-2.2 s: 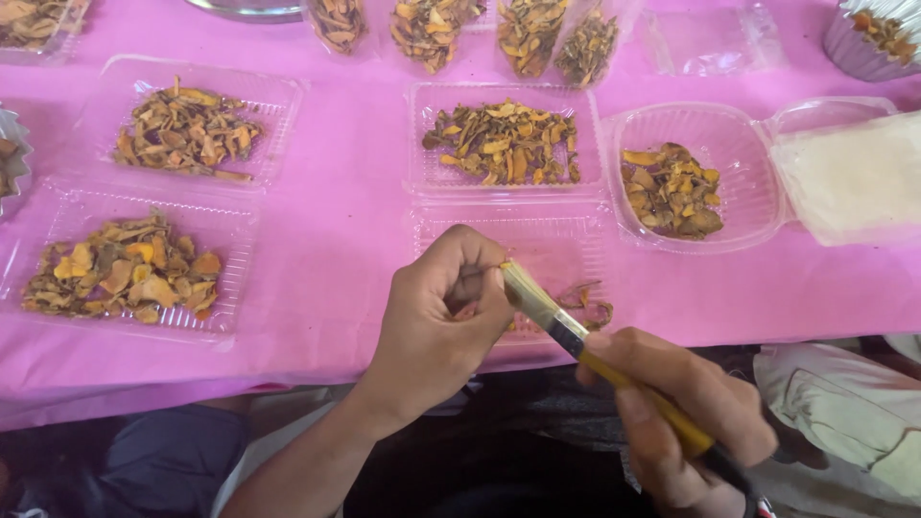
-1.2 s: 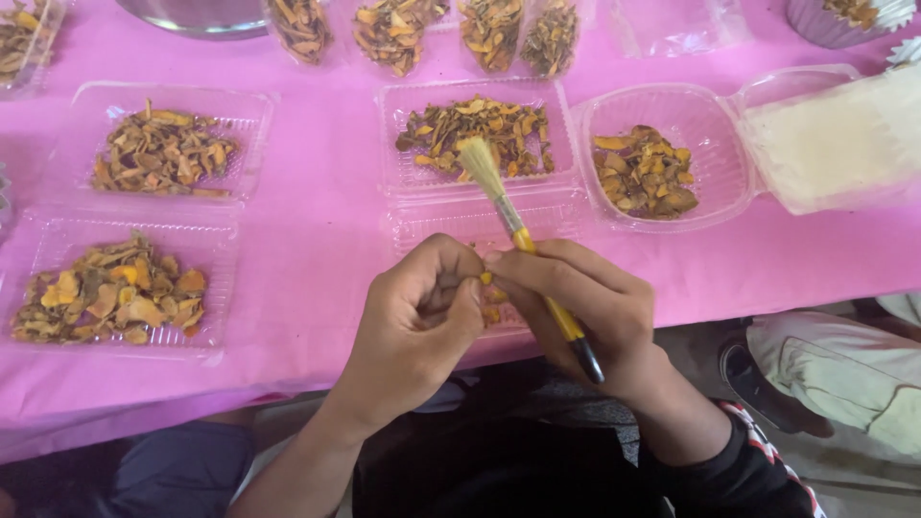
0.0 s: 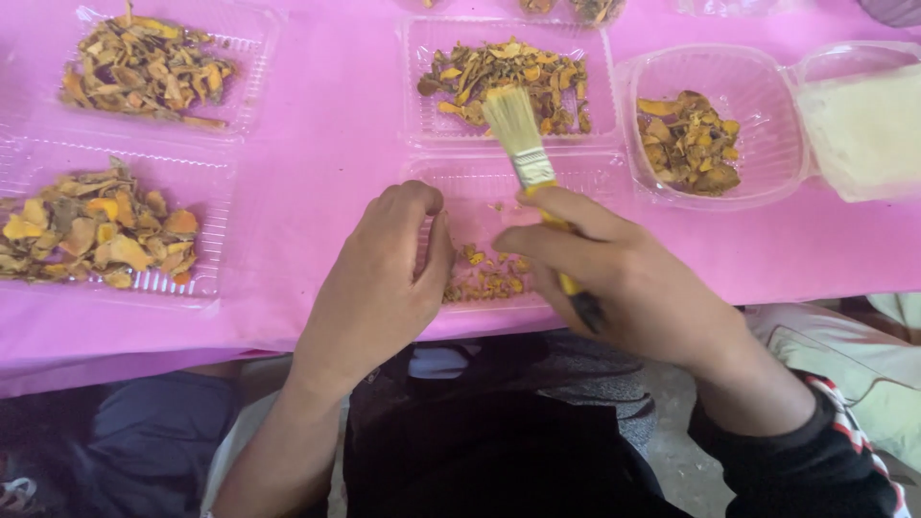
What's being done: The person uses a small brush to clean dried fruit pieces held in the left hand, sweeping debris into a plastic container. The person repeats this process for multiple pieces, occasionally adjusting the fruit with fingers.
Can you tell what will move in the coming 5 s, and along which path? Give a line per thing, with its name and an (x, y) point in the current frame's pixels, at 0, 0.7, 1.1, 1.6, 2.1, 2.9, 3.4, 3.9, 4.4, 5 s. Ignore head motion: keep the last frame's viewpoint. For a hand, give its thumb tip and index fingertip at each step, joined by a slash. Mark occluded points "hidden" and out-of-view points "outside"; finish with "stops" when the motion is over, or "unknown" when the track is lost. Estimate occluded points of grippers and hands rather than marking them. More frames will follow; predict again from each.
small yellow-handled brush: (550, 210) (504, 217) (604, 203) (633, 227) (682, 333) (620, 332) (590, 236) (612, 230) (682, 342) (666, 352)
small dried yellow fruit piece: hidden hidden (529, 231) (555, 234) (518, 211) (508, 218) (529, 251) (546, 249) (517, 236) (502, 229)
left hand: (446, 223)/(441, 236) (449, 229)/(438, 255) (513, 262)/(519, 258) (547, 254)/(537, 270) (513, 229)/(502, 245) (511, 234)/(503, 252) (528, 265)/(522, 280) (534, 265)/(538, 276) (514, 249)/(497, 267) (501, 247)/(493, 259)
right hand: (562, 271)/(498, 259) (520, 258)/(497, 282) (536, 236)/(540, 224) (557, 242)/(565, 241) (717, 375)/(654, 291) (649, 371)/(591, 316) (542, 258)/(543, 243) (554, 255)/(565, 241) (708, 375)/(660, 289) (688, 379)/(635, 303)

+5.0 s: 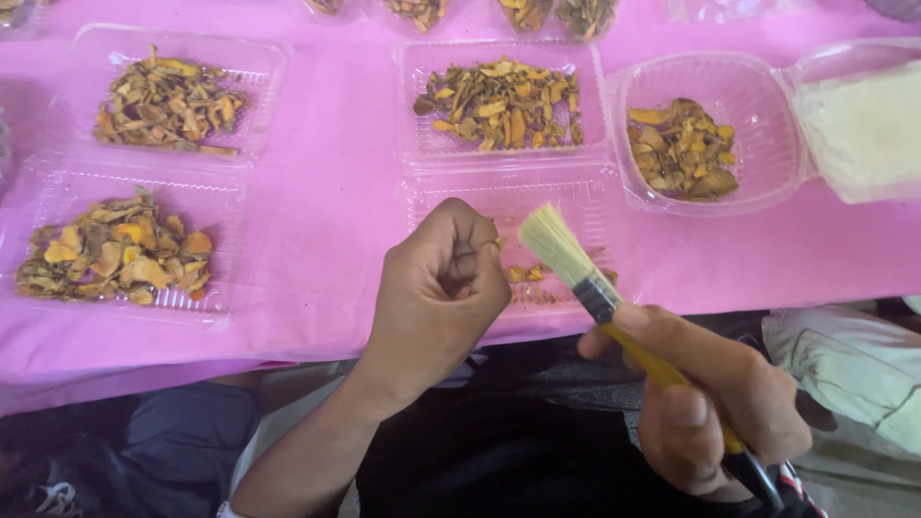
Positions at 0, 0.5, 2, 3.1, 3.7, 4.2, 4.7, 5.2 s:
small yellow-handled brush: (652, 360) (568, 238) (637, 253) (668, 354) (651, 379) (620, 357) (665, 382) (668, 374)
small dried yellow fruit piece: (497, 242) (511, 261) hidden hidden hidden hidden hidden hidden
thin brown dried fruit piece: hidden hidden (580, 282) (501, 249) (504, 247) (495, 258) (508, 250) (499, 252)
left hand: (496, 259)/(487, 271) (512, 272)/(496, 290) (442, 259)/(448, 248) (500, 269)/(495, 277) (499, 268)/(493, 274) (497, 272)/(489, 285) (501, 283)/(496, 282) (501, 285)/(499, 285)
right hand: (672, 386)/(623, 312) (521, 268)/(526, 239) (590, 295)/(581, 286) (722, 394)/(663, 320) (673, 432)/(641, 356) (657, 403)/(614, 346) (683, 451)/(655, 364) (691, 429)/(643, 350)

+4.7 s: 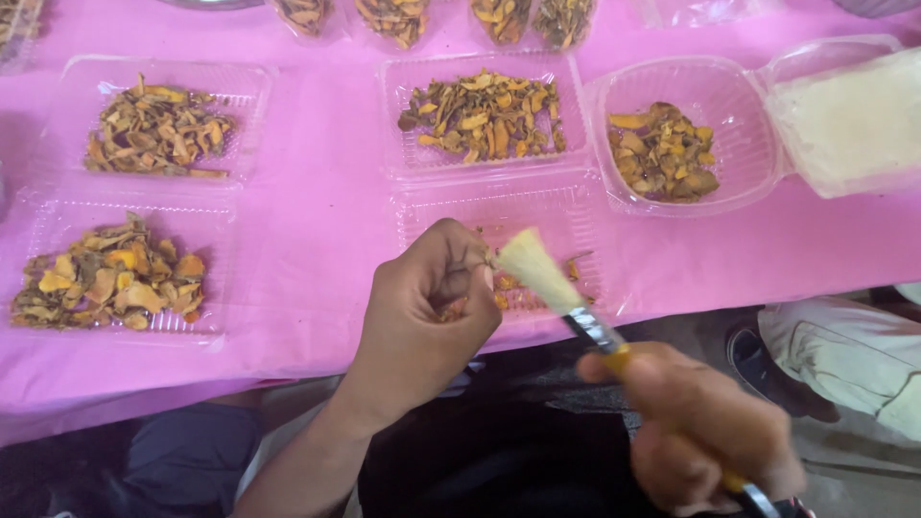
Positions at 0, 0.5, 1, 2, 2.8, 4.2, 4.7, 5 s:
small yellow-handled brush: (643, 377) (646, 369) (592, 310) (585, 386) (614, 373) (608, 269) (747, 105) (722, 102)
thin brown dried fruit piece: (489, 258) (480, 260) (526, 321) (477, 267) (480, 262) (508, 284) (691, 133) (688, 135)
left hand: (485, 290)/(478, 289) (484, 291)/(481, 292) (518, 340)/(520, 329) (489, 288)/(468, 302) (479, 280)/(460, 302) (502, 295)/(501, 309) (407, 251)/(410, 253) (416, 259)/(418, 255)
right hand: (663, 443)/(633, 360) (669, 421)/(622, 347) (535, 328)/(545, 315) (622, 446)/(590, 367) (636, 394)/(599, 357) (563, 318)/(565, 284) (702, 129)/(697, 131) (706, 136)/(687, 130)

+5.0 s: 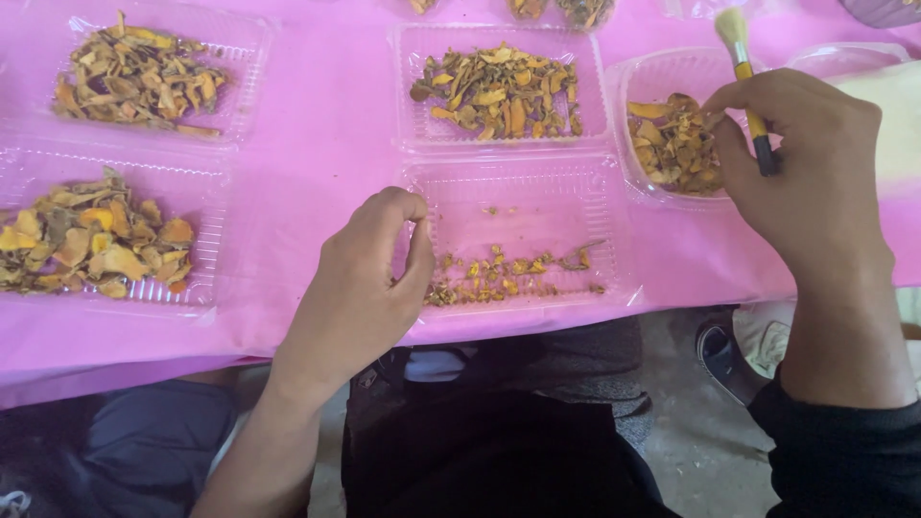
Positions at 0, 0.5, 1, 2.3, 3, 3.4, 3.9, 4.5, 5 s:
small yellow-handled brush: (748, 89) (579, 223) (562, 214) (621, 231) (635, 336) (605, 355) (544, 249) (580, 258) (637, 358)
small dried yellow fruit piece: hidden hidden hidden (537, 249) (492, 238) (475, 238) (500, 257) (528, 265) (506, 253)
left hand: (426, 230)/(428, 225) (434, 228)/(430, 241) (432, 235)/(432, 239) (529, 266)/(526, 278) (486, 253)/(476, 258) (480, 254)/(469, 263) (506, 267)/(494, 284) (526, 281)/(526, 291) (503, 264)/(494, 289)
right hand: (727, 123)/(709, 115) (586, 273)/(526, 252) (530, 272)/(525, 273) (537, 265)/(561, 246) (652, 328)/(588, 323) (642, 397)/(598, 335) (515, 270)/(516, 259) (541, 274)/(541, 251) (651, 376)/(618, 329)

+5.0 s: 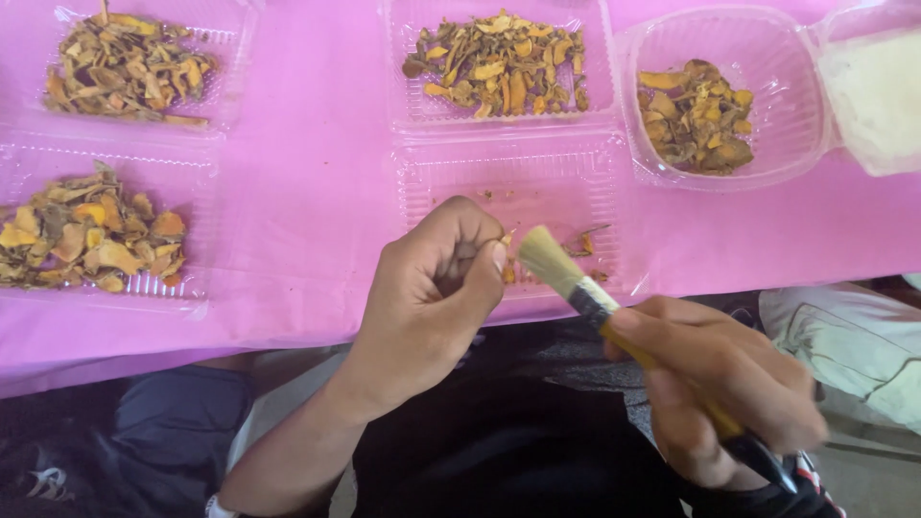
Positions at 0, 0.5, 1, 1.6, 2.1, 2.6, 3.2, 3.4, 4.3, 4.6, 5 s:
small yellow-handled brush: (648, 353) (603, 337) (583, 246) (789, 60) (519, 220) (577, 221) (575, 232) (571, 234) (597, 315) (597, 313) (569, 216)
small dried yellow fruit piece: (505, 239) (490, 236) (520, 266) hidden hidden hidden hidden hidden hidden hidden hidden
small dried yellow fruit piece: hidden hidden hidden hidden hidden (519, 245) (509, 240) (510, 235) (482, 191) (481, 192) (510, 239)
left hand: (502, 251)/(492, 279) (502, 240)/(490, 267) (519, 266)/(511, 293) (419, 222)/(419, 206) (423, 227)/(425, 209) (520, 271)/(519, 267) (506, 265)/(499, 269) (508, 258)/(501, 274) (494, 209)/(479, 222) (500, 204)/(479, 224) (517, 250)/(503, 270)
right hand: (663, 373)/(627, 320) (649, 394)/(606, 321) (533, 274)/(536, 251) (718, 101)/(702, 86) (572, 262)/(502, 273) (526, 257)/(523, 240) (518, 244)/(522, 240) (521, 244)/(525, 243) (651, 373)/(602, 301) (665, 381)/(610, 312) (534, 252)/(533, 234)

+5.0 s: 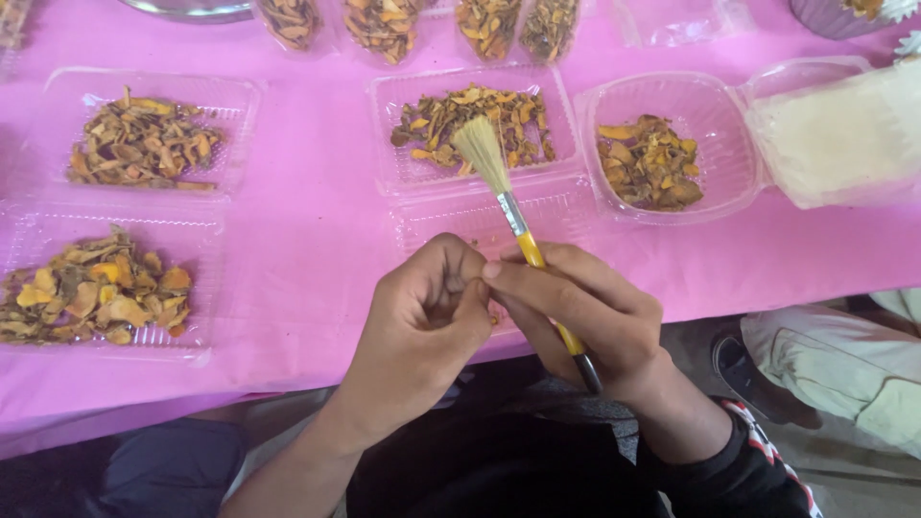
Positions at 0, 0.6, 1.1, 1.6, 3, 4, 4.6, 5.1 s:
small yellow-handled brush: (531, 256) (566, 273) (574, 271) (608, 370) (589, 230) (573, 233) (561, 245) (553, 241)
small dried yellow fruit piece: (484, 278) (509, 277) (501, 281) (487, 270) hidden hidden hidden hidden
small dried yellow fruit piece: hidden hidden hidden hidden hidden (517, 258) (502, 270) (504, 267)
left hand: (491, 287)/(478, 305) (498, 293)/(506, 298) (497, 297)/(487, 312) (484, 282)/(476, 301) (425, 262)/(428, 256) (509, 277)/(510, 281) (508, 288)/(490, 305) (506, 282)/(484, 297)
right hand: (505, 288)/(501, 273) (514, 297)/(520, 276) (562, 298)/(540, 276) (619, 401)/(595, 352) (568, 281)/(555, 276) (519, 269)/(527, 249) (508, 275)/(506, 248) (516, 263)/(508, 254)

